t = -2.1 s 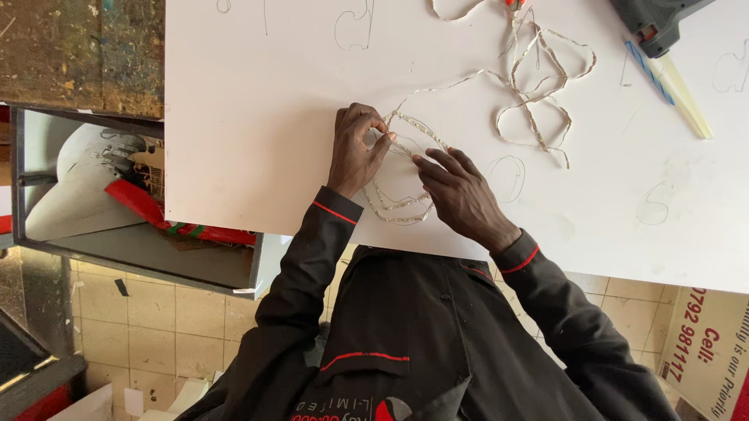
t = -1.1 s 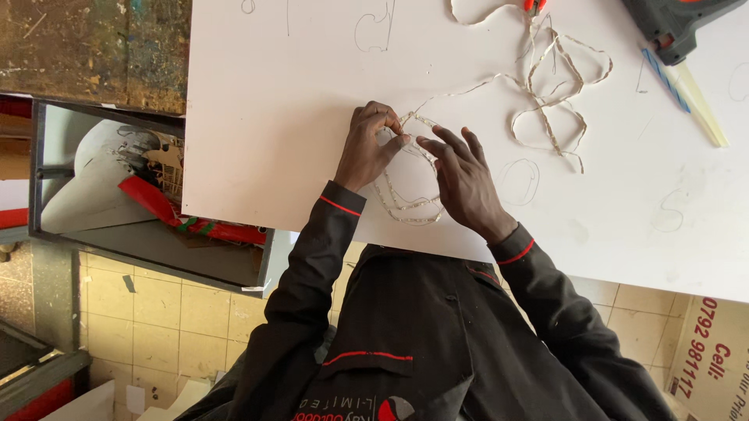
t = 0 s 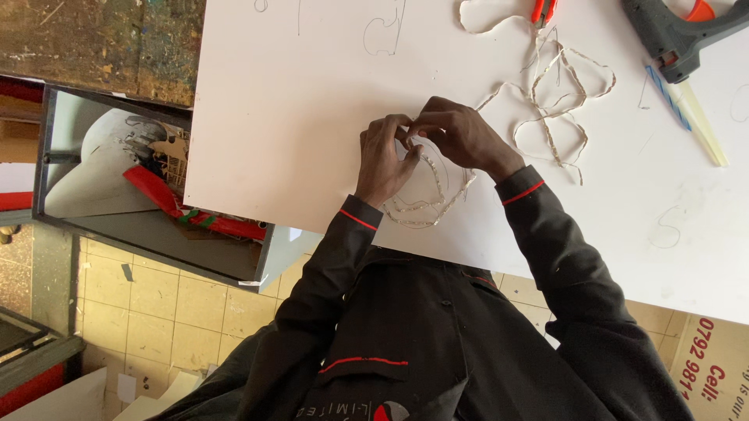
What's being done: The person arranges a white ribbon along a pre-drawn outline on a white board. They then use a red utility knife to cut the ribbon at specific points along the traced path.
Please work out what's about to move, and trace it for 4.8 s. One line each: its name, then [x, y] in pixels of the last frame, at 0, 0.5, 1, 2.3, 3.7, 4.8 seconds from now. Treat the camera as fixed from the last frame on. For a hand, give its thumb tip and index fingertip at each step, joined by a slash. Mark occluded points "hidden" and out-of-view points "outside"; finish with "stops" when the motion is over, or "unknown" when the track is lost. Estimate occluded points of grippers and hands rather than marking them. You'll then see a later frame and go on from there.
left hand: [418, 150]/[413, 126] [417, 157]/[413, 146] [416, 157]/[411, 149] [412, 155]/[414, 149] [413, 147]/[409, 151] [407, 153]/[407, 154]
right hand: [421, 132]/[414, 135] [414, 131]/[410, 134] [415, 135]/[413, 139] [426, 148]/[421, 153] [430, 153]/[418, 152] [432, 131]/[427, 129]

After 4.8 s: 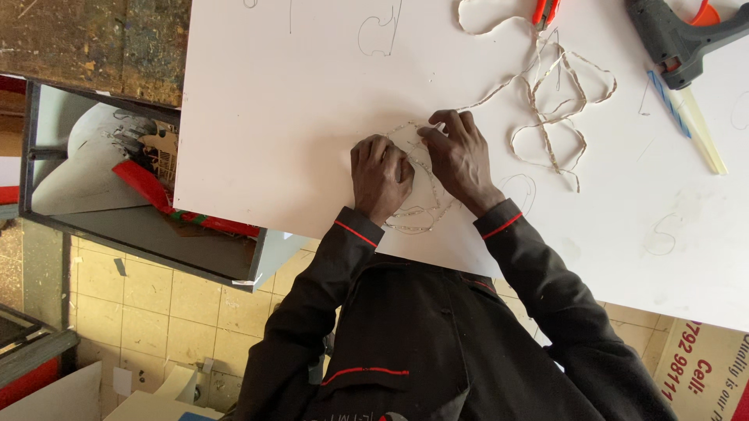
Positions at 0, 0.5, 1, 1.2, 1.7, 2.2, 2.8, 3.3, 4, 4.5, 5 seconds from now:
white ribbon: [510, 81] [508, 82] [505, 83] [505, 83] [505, 82] [507, 87] [506, 84] [512, 84] [512, 88] [516, 84] [526, 68]
red utility knife: [544, 12] [544, 12] [544, 12] [544, 12] [544, 12] [544, 12] [544, 12] [544, 12] [544, 12] [544, 12] outside
left hand: [402, 158]/[402, 159] [402, 159]/[403, 159] [409, 157]/[402, 159] [408, 156]/[403, 158] [408, 157]/[409, 154] [406, 161]/[407, 155] [399, 160]/[407, 154] [396, 163]/[401, 163] [399, 150]/[406, 143] [417, 130]/[413, 124] [408, 106]/[410, 114]
right hand: [428, 137]/[423, 135] [435, 132]/[439, 126] [426, 124]/[432, 123] [425, 123]/[430, 123] [421, 130]/[424, 124] [433, 150]/[414, 145] [438, 168]/[417, 164] [440, 177]/[417, 164] [433, 176]/[415, 167] [436, 171]/[425, 163] outside

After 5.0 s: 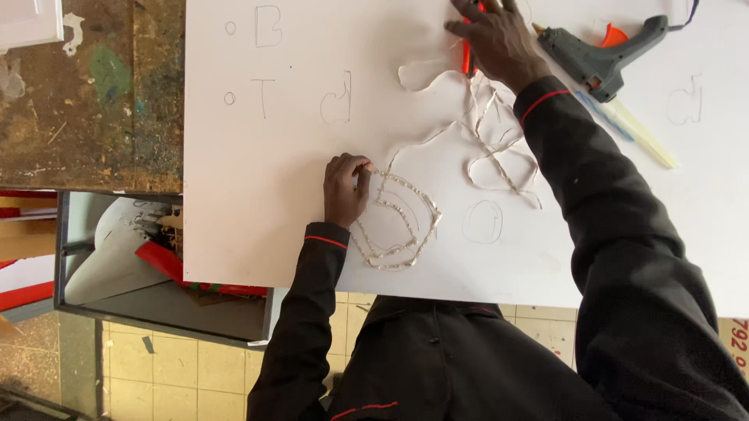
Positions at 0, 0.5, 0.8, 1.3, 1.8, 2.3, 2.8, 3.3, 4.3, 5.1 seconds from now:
white ribbon: [454, 123] [442, 129] [442, 130] [441, 132] [440, 136] [441, 138] [438, 140] [439, 140] [413, 157] [439, 173]
red utility knife: [470, 33] [471, 84] [472, 119] [458, 195] [430, 178] [379, 109] [379, 109] [379, 109] hidden [459, 190]
left hand: [365, 168]/[369, 173] [365, 183]/[368, 186] [374, 200]/[377, 196] [369, 198]/[375, 191] [367, 195]/[371, 195] [352, 195]/[366, 196] [331, 187]/[331, 175] [333, 173]/[332, 166] [361, 199]/[370, 194] [366, 195]/[372, 193]

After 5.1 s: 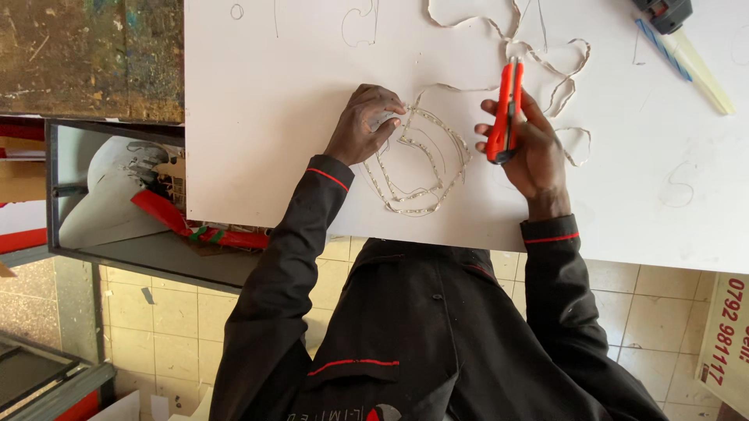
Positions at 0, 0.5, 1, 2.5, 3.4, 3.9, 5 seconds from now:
red utility knife: [506, 112] [461, 147] [445, 140] [440, 136] [440, 136] [447, 137] [458, 152]
left hand: [396, 119]/[403, 116] [409, 137]/[414, 119] [401, 128]/[415, 120] [402, 126]/[416, 116] [402, 126]/[417, 115] [401, 127]/[417, 116] [410, 101]/[404, 104]
right hand: [514, 111]/[507, 86] [464, 156]/[459, 134] [457, 149]/[434, 128] [457, 146]/[436, 130] [459, 142]/[434, 128] [471, 144]/[442, 130] [466, 161]/[458, 140]

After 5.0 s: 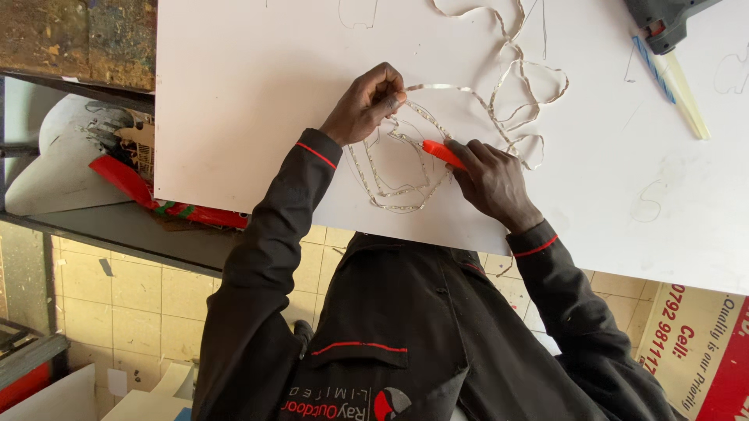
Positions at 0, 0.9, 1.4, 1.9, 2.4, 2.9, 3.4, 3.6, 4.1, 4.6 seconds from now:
red utility knife: [447, 154] [443, 166] [417, 177] [407, 178] [402, 176] [401, 174] [399, 174] [399, 173] [393, 170] [387, 166]
left hand: [404, 98]/[397, 100] [388, 109]/[413, 85] [387, 113]/[386, 124] [389, 116]/[387, 123] [384, 112]/[385, 122] [389, 113]/[384, 121] stops
right hand: [454, 164]/[448, 143] [454, 176]/[444, 165] [419, 175]/[423, 137] [409, 178]/[414, 134] [403, 177]/[411, 135] [403, 176]/[411, 135] [401, 175]/[410, 134] [401, 175]/[410, 135] [393, 173]/[408, 131] [385, 168]/[405, 132]

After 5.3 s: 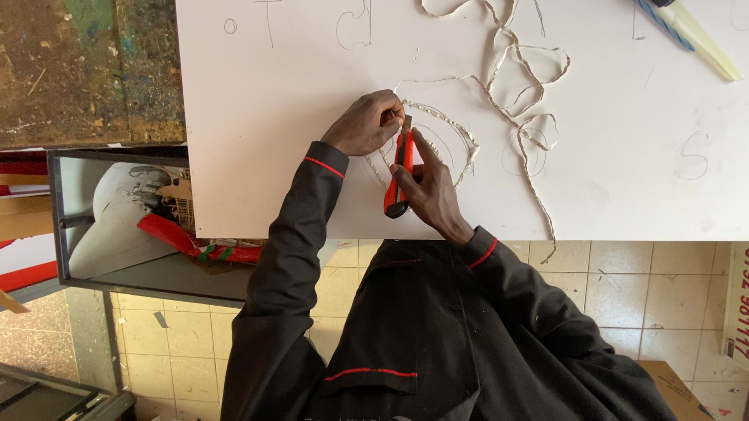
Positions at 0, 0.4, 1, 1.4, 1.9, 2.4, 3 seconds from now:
white ribbon: [473, 77] [471, 78] [467, 80] [484, 78] [486, 85] [480, 68] [520, 105]
red utility knife: [400, 170] [398, 170] [438, 138] [465, 125] [464, 131] [516, 101] [616, 125]
left hand: [397, 124]/[395, 126] [397, 123]/[396, 126] [401, 121]/[403, 110] [409, 125]/[411, 99] [408, 132]/[408, 99] [412, 108]/[403, 112] [538, 80]/[508, 63]
right hand: [396, 168]/[413, 132] [392, 171]/[412, 130] [431, 147]/[456, 107] [461, 135]/[482, 102] [460, 141]/[479, 107] [515, 114]/[520, 81] outside

